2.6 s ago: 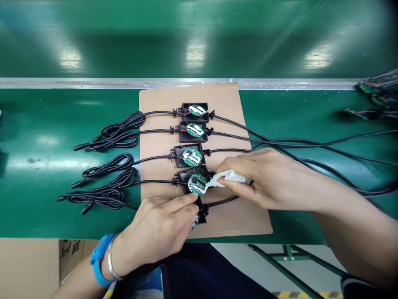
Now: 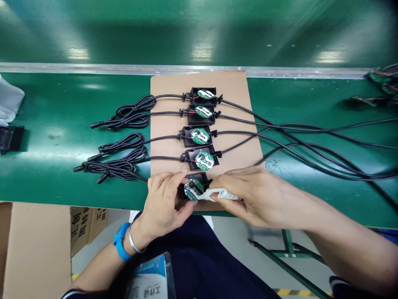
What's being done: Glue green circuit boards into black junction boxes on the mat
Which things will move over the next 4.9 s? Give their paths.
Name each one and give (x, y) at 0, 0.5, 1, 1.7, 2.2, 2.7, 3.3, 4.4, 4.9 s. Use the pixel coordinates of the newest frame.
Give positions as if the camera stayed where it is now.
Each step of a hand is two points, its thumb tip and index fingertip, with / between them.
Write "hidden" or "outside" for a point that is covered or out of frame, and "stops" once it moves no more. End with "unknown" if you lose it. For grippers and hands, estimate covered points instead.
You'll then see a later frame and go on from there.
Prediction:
white glue tube: (223, 194) (219, 183) (235, 181) (201, 186) (300, 61) (295, 68) (299, 75) stops
wired green circuit board in black box: (194, 189) (194, 189) (194, 190) (193, 191) (193, 187) (194, 188) (195, 182) stops
left hand: (190, 198)/(188, 171) (191, 197)/(188, 170) (190, 198)/(186, 172) (189, 197)/(186, 170) (187, 196)/(188, 173) (186, 195)/(189, 176) (170, 182)/(172, 178) (183, 188)/(184, 181) (174, 180)/(175, 189)
right hand: (217, 194)/(227, 202) (211, 183)/(216, 188) (225, 183)/(222, 184) (206, 187)/(213, 193) (310, 53)/(296, 60) (316, 22)/(296, 37) (226, 182)/(220, 182) (209, 196)/(197, 181) (209, 193)/(198, 184)

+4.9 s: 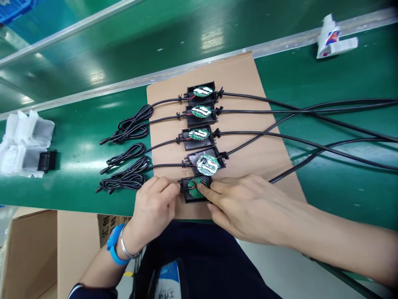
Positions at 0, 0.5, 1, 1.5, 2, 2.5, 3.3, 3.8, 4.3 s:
wired green circuit board in black box: (197, 188) (197, 188) (201, 190) (201, 186) (199, 188) (198, 194) (200, 203) stops
left hand: (174, 188)/(177, 198) (179, 195)/(181, 195) (187, 203)/(201, 201) (187, 203)/(211, 191) (193, 210)/(211, 194) (171, 197)/(178, 189) (180, 167)/(182, 160) (193, 166)/(189, 165) (191, 165)/(192, 159)
right hand: (214, 201)/(203, 191) (213, 202)/(202, 192) (226, 204)/(226, 212) (227, 196)/(226, 201) (225, 195)/(218, 195) (219, 208)/(208, 197) (234, 155)/(224, 152) (244, 167)/(233, 170) (225, 171)/(208, 164)

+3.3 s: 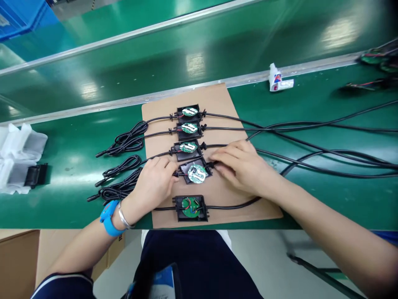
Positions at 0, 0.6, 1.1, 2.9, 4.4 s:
left hand: (175, 177)/(177, 171) (187, 176)/(184, 175) (185, 175)/(186, 170) (194, 180)/(201, 178) (191, 186)/(206, 172)
right hand: (220, 165)/(212, 164) (228, 175)/(221, 179) (214, 180)/(199, 174) (226, 176)/(216, 172) (222, 166)/(213, 174)

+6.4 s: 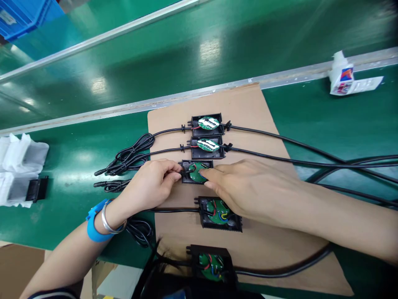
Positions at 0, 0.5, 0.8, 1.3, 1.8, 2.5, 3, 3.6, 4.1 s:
left hand: (176, 173)/(182, 179) (177, 175)/(181, 177) (170, 173)/(175, 175) (177, 175)/(183, 172) (187, 188)/(198, 189) (191, 189)/(205, 181) (185, 193)/(209, 178) (185, 164)/(192, 151) (183, 145)/(181, 146)
right hand: (213, 180)/(207, 180) (214, 183)/(204, 179) (213, 182)/(206, 183) (209, 185)/(206, 183) (230, 185)/(230, 191) (224, 175)/(222, 183) (224, 173)/(220, 179) (234, 157)/(225, 153) (254, 163)/(222, 152)

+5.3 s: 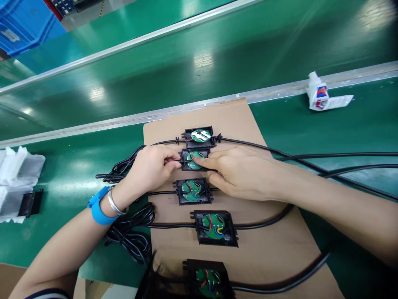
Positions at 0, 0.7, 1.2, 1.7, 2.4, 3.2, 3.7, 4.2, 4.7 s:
left hand: (175, 163)/(180, 161) (178, 157)/(173, 161) (186, 168)/(188, 169) (184, 171)/(193, 172) (186, 169)/(205, 163) (191, 170)/(202, 160) (173, 140)/(169, 141) (186, 133)/(181, 136) (182, 137)/(178, 140)
right hand: (209, 170)/(199, 164) (208, 169)/(198, 166) (209, 170)/(201, 168) (226, 171)/(221, 172) (218, 164)/(218, 166) (219, 157)/(210, 163) (226, 135)/(224, 138) (221, 135)/(222, 139) (215, 137)/(197, 135)

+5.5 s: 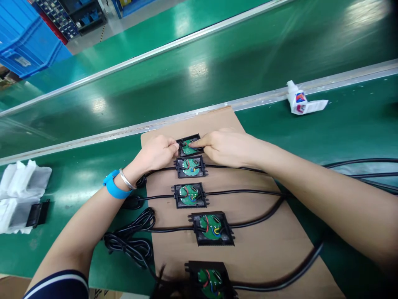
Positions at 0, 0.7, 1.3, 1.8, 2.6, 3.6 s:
left hand: (175, 145)/(175, 157) (173, 144)/(170, 145) (181, 154)/(190, 155) (181, 155)/(189, 155) (182, 153)/(197, 144) (169, 154)/(173, 153)
right hand: (206, 147)/(190, 148) (205, 150)/(190, 148) (217, 148)/(215, 150) (209, 144)/(212, 149) (205, 145)/(206, 147) (196, 146)/(188, 141)

